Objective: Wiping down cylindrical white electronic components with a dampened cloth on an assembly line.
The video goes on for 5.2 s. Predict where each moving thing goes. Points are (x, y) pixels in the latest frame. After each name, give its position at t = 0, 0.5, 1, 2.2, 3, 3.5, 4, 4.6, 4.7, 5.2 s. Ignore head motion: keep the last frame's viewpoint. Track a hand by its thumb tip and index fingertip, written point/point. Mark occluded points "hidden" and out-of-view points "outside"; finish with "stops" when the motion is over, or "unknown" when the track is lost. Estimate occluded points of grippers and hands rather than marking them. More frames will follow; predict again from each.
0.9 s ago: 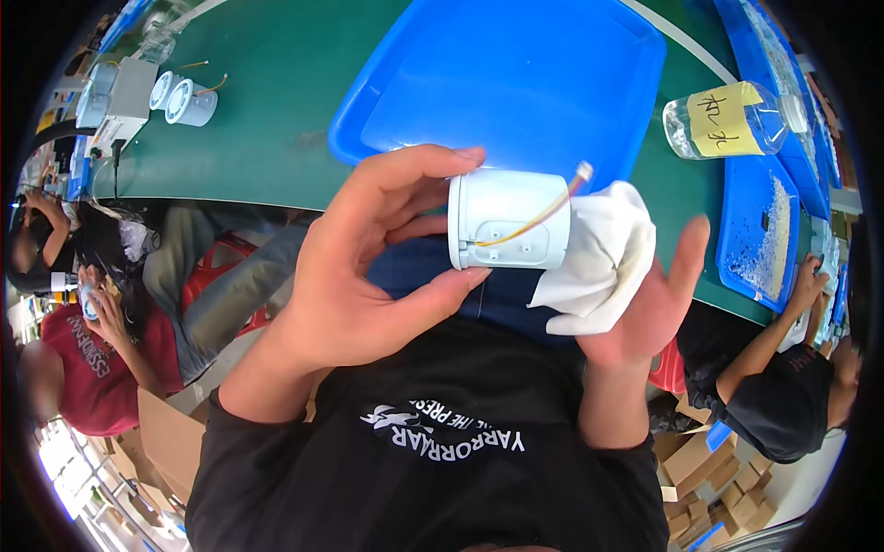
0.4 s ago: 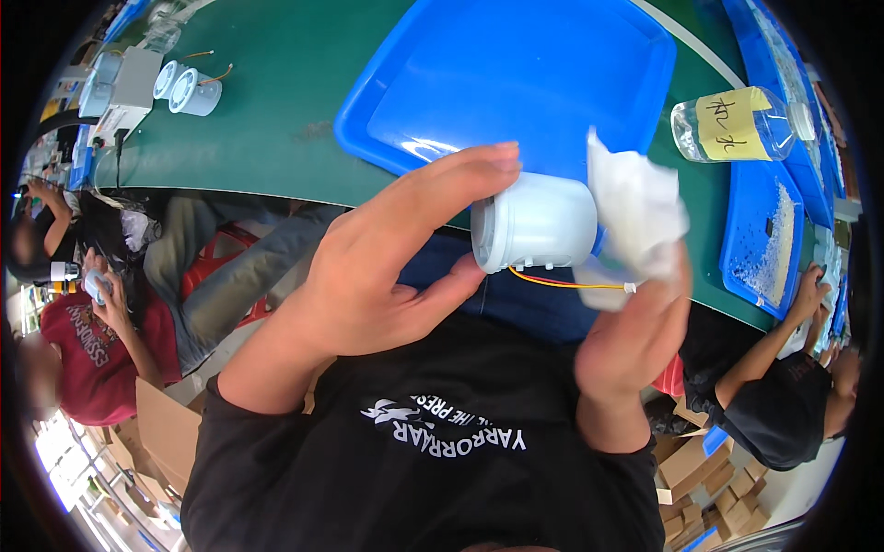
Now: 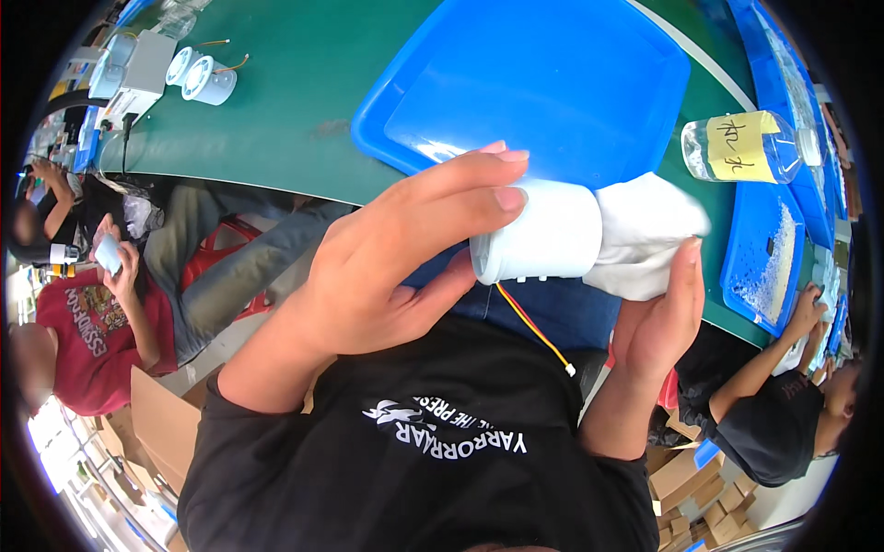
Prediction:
white cylindrical component with wire: (539, 230) (535, 256) (520, 223) (170, 107) stops
white wiping cloth: (646, 235) (572, 247) (637, 237) (679, 223) hidden hidden hidden hidden hidden hidden
left hand: (471, 254)/(516, 194) (478, 259)/(531, 221) (456, 239)/(497, 194) (196, 80)/(178, 54) (710, 336)/(732, 243) (724, 358)/(746, 276) (732, 354)/(751, 286) (714, 352)/(757, 295) (711, 359)/(755, 298) (730, 356)/(759, 306)
right hand: (693, 243)/(661, 204) (598, 318)/(600, 212) (697, 246)/(671, 209) (724, 253)/(698, 191) unknown

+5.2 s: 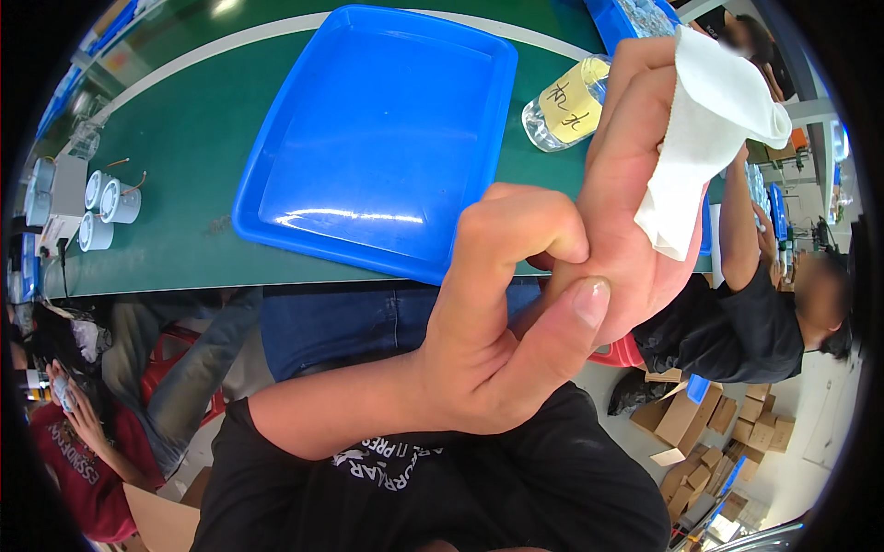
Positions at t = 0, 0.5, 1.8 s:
left hand: (587, 295)/(580, 236) (587, 294)/(572, 247) (581, 300)/(584, 257)
right hand: (718, 148)/(736, 114) (718, 140)/(722, 104) (695, 163)/(711, 125)

